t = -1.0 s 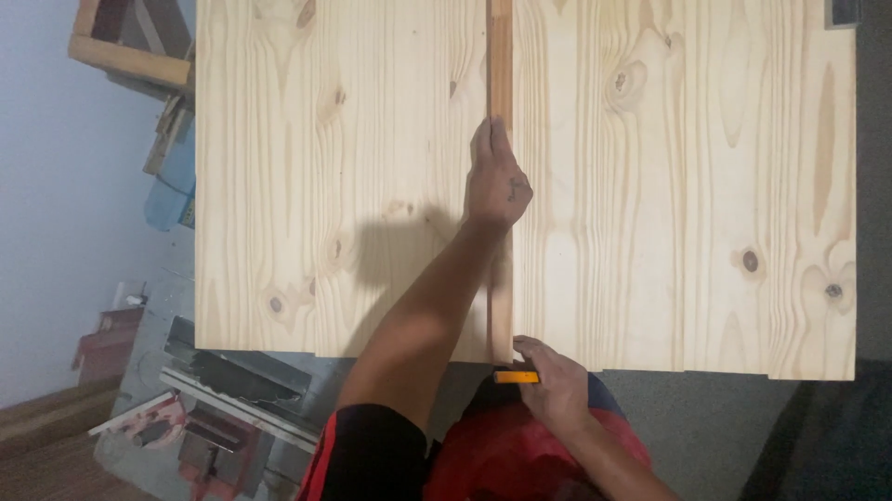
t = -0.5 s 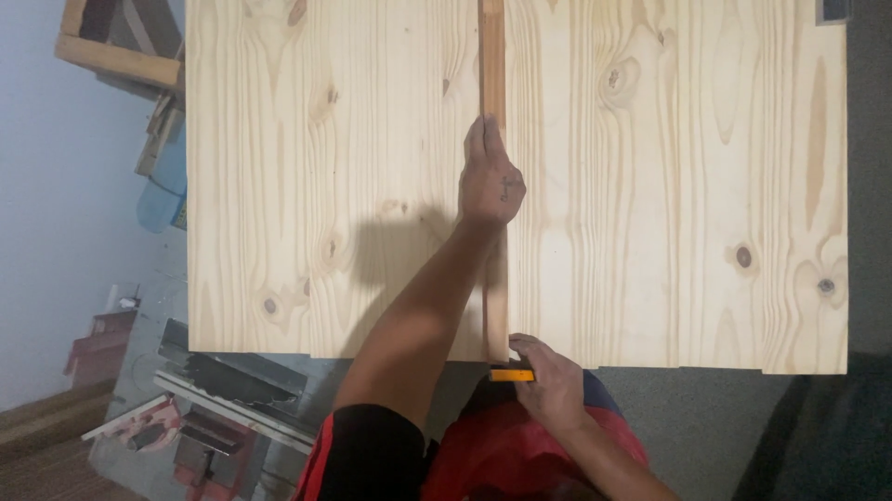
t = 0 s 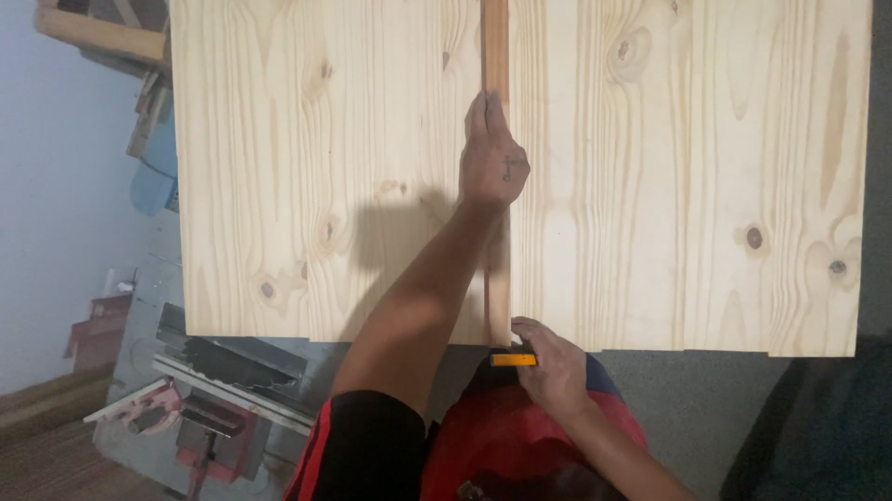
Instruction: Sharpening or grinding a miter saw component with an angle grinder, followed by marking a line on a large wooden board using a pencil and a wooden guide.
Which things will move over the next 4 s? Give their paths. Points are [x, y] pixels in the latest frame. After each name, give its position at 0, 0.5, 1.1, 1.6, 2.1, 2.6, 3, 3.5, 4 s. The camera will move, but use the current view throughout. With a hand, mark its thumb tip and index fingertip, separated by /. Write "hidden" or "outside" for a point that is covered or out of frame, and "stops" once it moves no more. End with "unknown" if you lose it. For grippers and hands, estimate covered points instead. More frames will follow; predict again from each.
orange carpenter's pencil: [514, 359] [514, 360] [515, 360] [513, 359] [614, 269] outside outside outside outside
left hand: [509, 147]/[492, 94] [506, 144]/[492, 91] [507, 147]/[493, 91] [504, 144]/[491, 91] [500, 129]/[494, 90] [512, 132]/[495, 95] [502, 103]/[497, 73] [506, 111]/[494, 77] [512, 110]/[496, 76]
right hand: [523, 350]/[513, 328] [523, 349]/[514, 333] [519, 347]/[513, 334] [520, 346]/[513, 332] [596, 275]/[580, 286] outside outside outside outside

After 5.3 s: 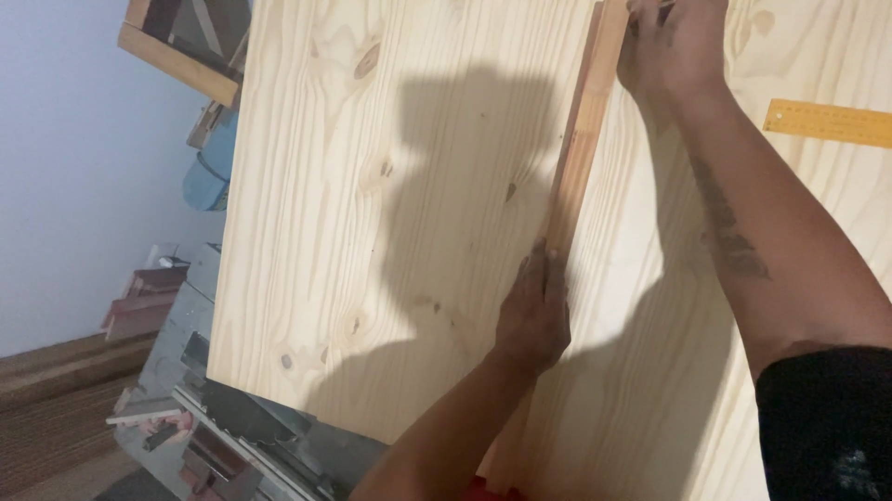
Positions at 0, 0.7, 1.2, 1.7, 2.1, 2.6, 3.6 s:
orange carpenter's pencil: [652, 4] [605, 268] [553, 458] outside [550, 454] [606, 242] [627, 12]
left hand: [559, 290]/[552, 256] [539, 288]/[547, 252] [541, 290]/[552, 263] [536, 292]/[544, 267] [544, 282]/[543, 258] [540, 282]/[542, 258] [539, 287]/[544, 270]
right hand: [634, 7]/[647, 26] [563, 262]/[586, 257] [532, 439]/[530, 440] outside [520, 436]/[530, 439] [563, 237]/[584, 230] [675, 11]/[652, 9]

